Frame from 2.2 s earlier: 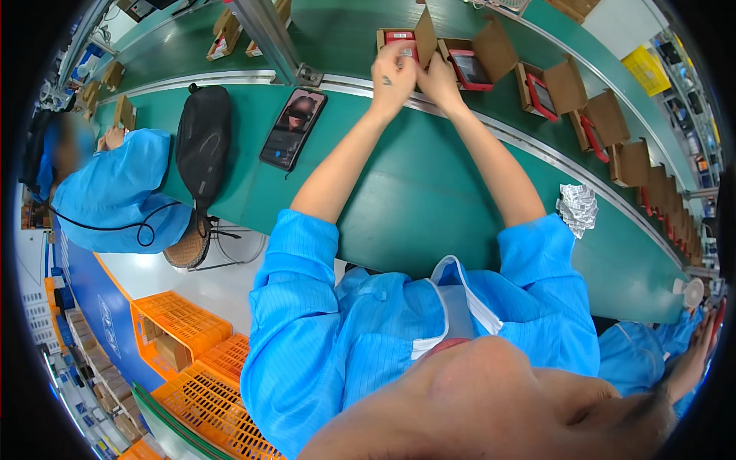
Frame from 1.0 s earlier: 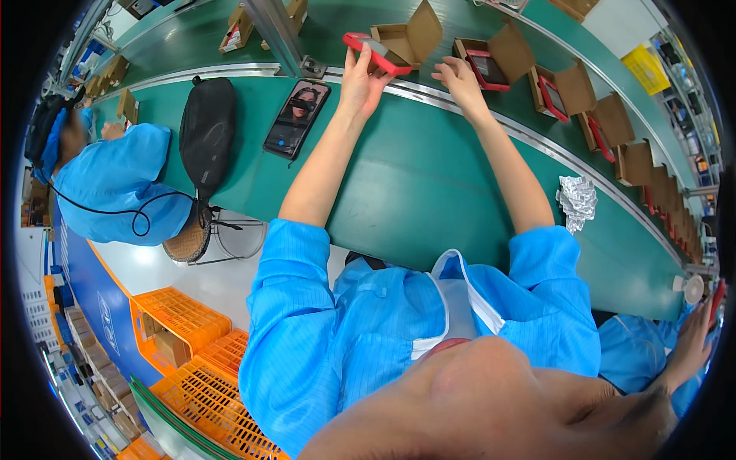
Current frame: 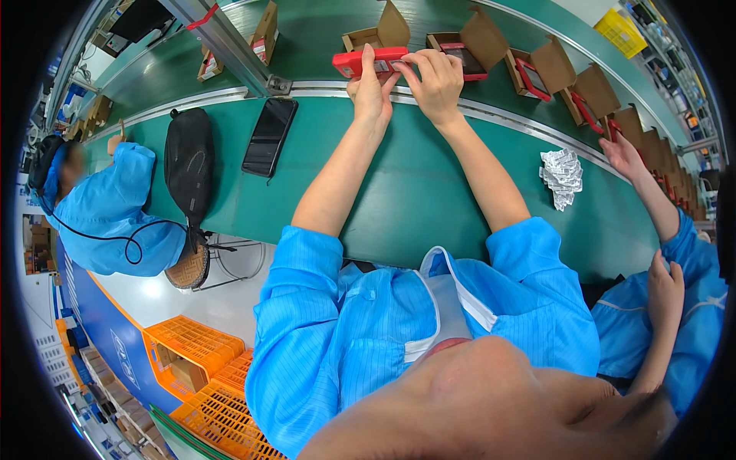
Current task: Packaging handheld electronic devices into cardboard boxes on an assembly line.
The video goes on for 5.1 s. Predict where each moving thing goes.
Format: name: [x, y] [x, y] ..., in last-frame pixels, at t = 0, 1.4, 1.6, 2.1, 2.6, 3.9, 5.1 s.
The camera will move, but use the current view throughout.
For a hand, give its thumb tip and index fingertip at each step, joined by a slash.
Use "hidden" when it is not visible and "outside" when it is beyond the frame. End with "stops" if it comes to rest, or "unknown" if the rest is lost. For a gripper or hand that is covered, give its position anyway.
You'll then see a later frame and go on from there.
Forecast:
red handheld device: [370, 60] [387, 64] [405, 67] [414, 56] [437, 69] stops
red handheld device: [465, 60] [465, 60] [465, 60] [496, 68] [484, 90] [470, 97] [530, 82]
brown cardboard box: [265, 34] [265, 34] [265, 34] [265, 34] [265, 34] [265, 34] [324, 35]
red handheld device: [259, 49] [259, 49] [259, 49] [259, 49] [259, 49] [259, 49] [315, 40]
small white label: [389, 67] [535, 130] [550, 156] hidden hidden hidden hidden
left hand: [366, 49]/[376, 55] [366, 53]/[383, 56] [376, 55]/[404, 53] [399, 54]/[397, 56] [454, 90]/[465, 88] [453, 93]/[457, 88] [316, 54]/[312, 52]
right hand: [399, 65]/[410, 59] [529, 124]/[538, 122] [562, 155]/[570, 145] [497, 71]/[500, 95] [501, 104]/[491, 112] [486, 115]/[476, 119] [349, 32]/[353, 32]

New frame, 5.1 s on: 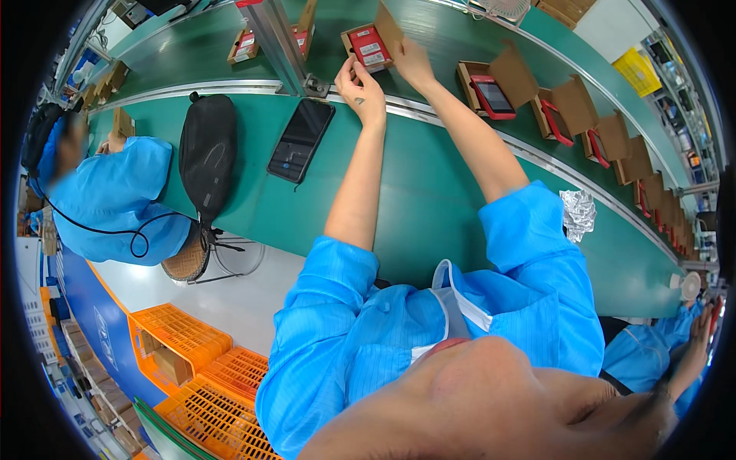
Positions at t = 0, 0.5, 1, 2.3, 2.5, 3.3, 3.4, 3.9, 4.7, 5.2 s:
red handheld device: [554, 123] [554, 123] [554, 123] [554, 123] [554, 123] [554, 123] [554, 123] [554, 123] [554, 123] [584, 126]
brown cardboard box: [373, 44] [370, 50] [443, 54] stops
red handheld device: [369, 48] [352, 73] [332, 80] [353, 101] [401, 103] [431, 119] [429, 121] [473, 128] [522, 96] [522, 96]
small white label: hidden hidden hidden [405, 94] [448, 119] [588, 195] [600, 188] [553, 163] hidden hidden
left hand: [358, 63]/[352, 59] [354, 62]/[373, 52] [345, 60]/[352, 60] [370, 61]/[386, 72] [409, 72]/[420, 77] [378, 90]/[418, 93] [372, 93]/[413, 96] [417, 96]/[451, 97] [437, 106]/[451, 115] [473, 120]/[477, 126]
right hand: [393, 45]/[395, 46] [410, 72]/[403, 55] [439, 69]/[442, 57] [413, 97]/[411, 90] [456, 120]/[460, 120] [594, 193]/[598, 198] [607, 187]/[611, 192] [548, 162]/[560, 153] [524, 108]/[527, 113] [584, 134]/[587, 145]

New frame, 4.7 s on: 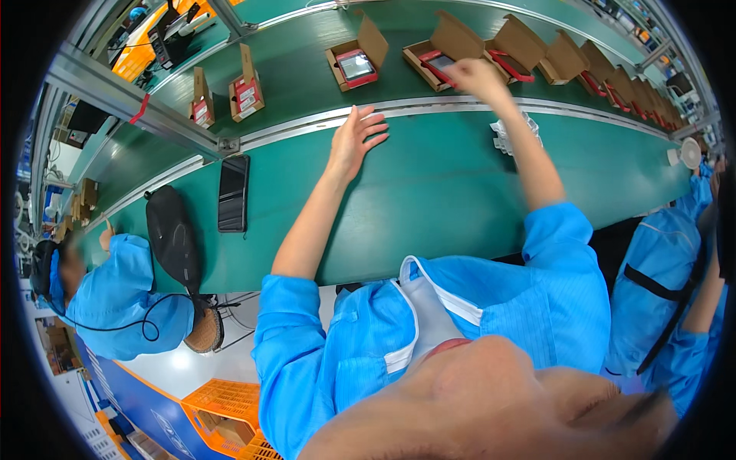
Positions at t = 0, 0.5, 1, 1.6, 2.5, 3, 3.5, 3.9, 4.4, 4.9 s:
red handheld device: [511, 66] [518, 60] [415, 89] [408, 95] [409, 96] [408, 96] [408, 97] [411, 94] [550, 61] [554, 78]
left hand: [353, 108]/[375, 110] [390, 105]/[402, 108] [410, 104]/[408, 85] [391, 106]/[399, 93] [397, 110]/[400, 93] [395, 111]/[398, 94] [396, 110]/[400, 94] [397, 110]/[402, 91] [397, 112]/[407, 90] [404, 112]/[413, 95]
right hand: [444, 70]/[453, 74] [521, 68]/[533, 78] [420, 117]/[437, 93] [430, 109]/[415, 118] [431, 111]/[414, 120] [430, 112]/[415, 121] [432, 112]/[414, 118] [435, 110]/[418, 112] [554, 77]/[546, 75] [557, 83]/[551, 87]

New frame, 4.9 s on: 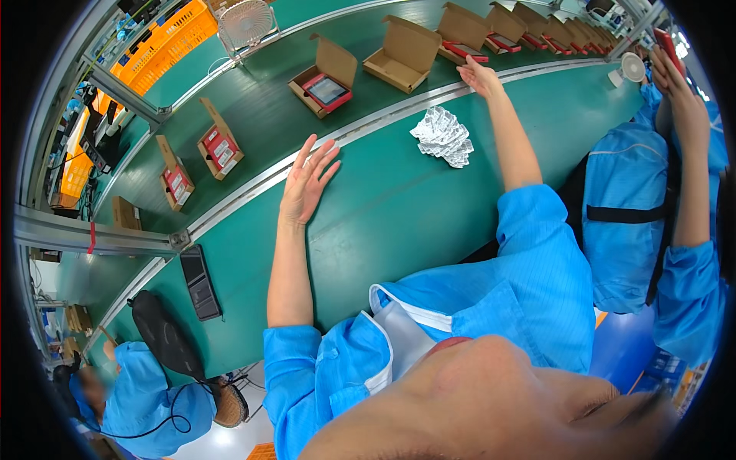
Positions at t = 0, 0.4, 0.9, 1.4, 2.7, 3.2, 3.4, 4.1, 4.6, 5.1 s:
brown cardboard box: [220, 146] [220, 146] [210, 147] [174, 228] [197, 186] stops
red handheld device: [220, 151] [220, 151] [211, 151] hidden [211, 205] [222, 209] [220, 202] [234, 162] stops
brown cardboard box: [175, 177] [175, 177] [175, 177] [175, 177] [175, 177] [175, 177] [175, 177] [175, 177] [149, 228] [168, 217]
red handheld device: [176, 184] [176, 184] [176, 184] [176, 184] [176, 184] [176, 184] [176, 184] [176, 184] [179, 201] [183, 216]
left hand: [311, 161]/[318, 136] [255, 160]/[263, 153] [204, 198]/[208, 194] [214, 182]/[223, 164] [216, 186]/[236, 182] [234, 185]/[254, 164] [233, 181]/[252, 162] [192, 190]/[191, 185] [187, 196]/[190, 182] [186, 202]/[197, 193]
right hand: [470, 56]/[466, 62] [304, 128]/[307, 126] [236, 132]/[246, 129] [240, 181]/[222, 173] [314, 166]/[313, 161] [292, 172]/[288, 183] [275, 160]/[269, 176] [211, 153]/[224, 140] [195, 203]/[182, 197] [250, 151]/[253, 146]

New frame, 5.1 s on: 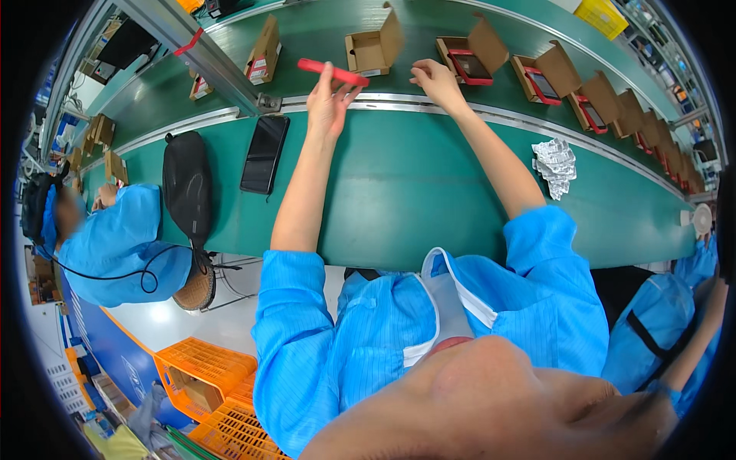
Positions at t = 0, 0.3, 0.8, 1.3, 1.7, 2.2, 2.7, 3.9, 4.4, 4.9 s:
red handheld device: [333, 72] [365, 71] [371, 78] [375, 82] [381, 80] [416, 82] [412, 57] [395, 57] stops
brown cardboard box: [263, 53] [263, 53] [263, 53] [263, 53] [263, 53] [263, 53] [263, 53] [301, 53] [439, 51] [439, 51]
red handheld device: [256, 68] [256, 68] [256, 68] [256, 68] [256, 68] [256, 68] [256, 68] [278, 83] [307, 76] [322, 75]
small white label: hidden [388, 85] [395, 79] [396, 86] [509, 128] hidden hidden hidden hidden hidden
left hand: [328, 68]/[340, 68] [368, 64]/[366, 70] [369, 67]/[370, 68] [371, 69]/[371, 71] [369, 70]/[379, 75] [385, 72]/[416, 67] [329, 74]/[337, 71] [270, 87]/[291, 76] [325, 67]/[328, 72] [337, 65]/[340, 70]
right hand: [416, 70]/[416, 68] [408, 87]/[411, 80] [408, 87]/[409, 79] [401, 93]/[406, 91] [522, 125]/[526, 122] [446, 110]/[437, 118] [416, 67]/[409, 81] [326, 48]/[325, 40] [371, 74]/[369, 65] [366, 80]/[375, 77]

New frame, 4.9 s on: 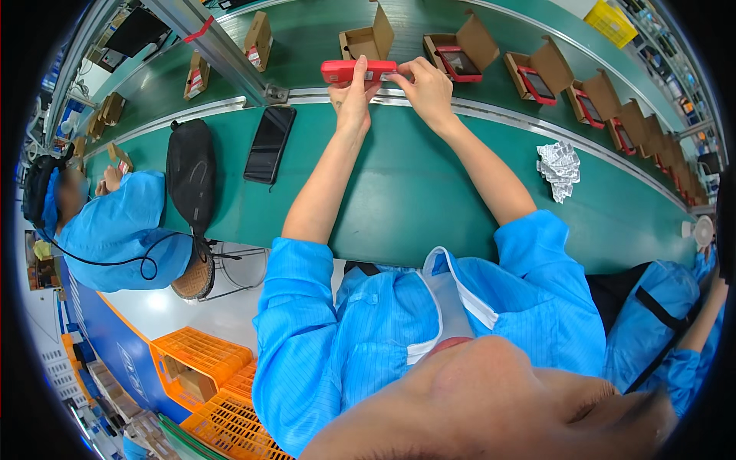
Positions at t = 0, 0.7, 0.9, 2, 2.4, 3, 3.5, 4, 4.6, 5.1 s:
red handheld device: [359, 71] [369, 62] [379, 53] [470, 65] stops
brown cardboard box: [259, 43] [259, 43] [259, 43] [291, 35] [318, 53] [285, 54] [315, 46] stops
red handheld device: [252, 56] [252, 56] [252, 56] [303, 60] [318, 62] [301, 71] [288, 78] [318, 70] [325, 73] [328, 73]
small white label: [386, 76] [510, 123] [558, 148] hidden hidden hidden hidden hidden hidden hidden
left hand: [363, 59]/[365, 65] [345, 57]/[372, 56] [353, 48]/[384, 46] [295, 39]/[286, 40] [308, 60]/[305, 58] [289, 65]/[305, 57] [274, 74]/[294, 67] [333, 59]/[333, 62] [335, 62]/[337, 66] [335, 62]/[339, 67]
right hand: [393, 78]/[404, 76] [516, 116]/[527, 128] [560, 149]/[570, 157] [392, 114]/[396, 101] [335, 61]/[346, 58] [301, 75]/[301, 66] [357, 62]/[356, 58] [367, 79]/[376, 72] [364, 70]/[374, 70] [365, 86]/[370, 85]

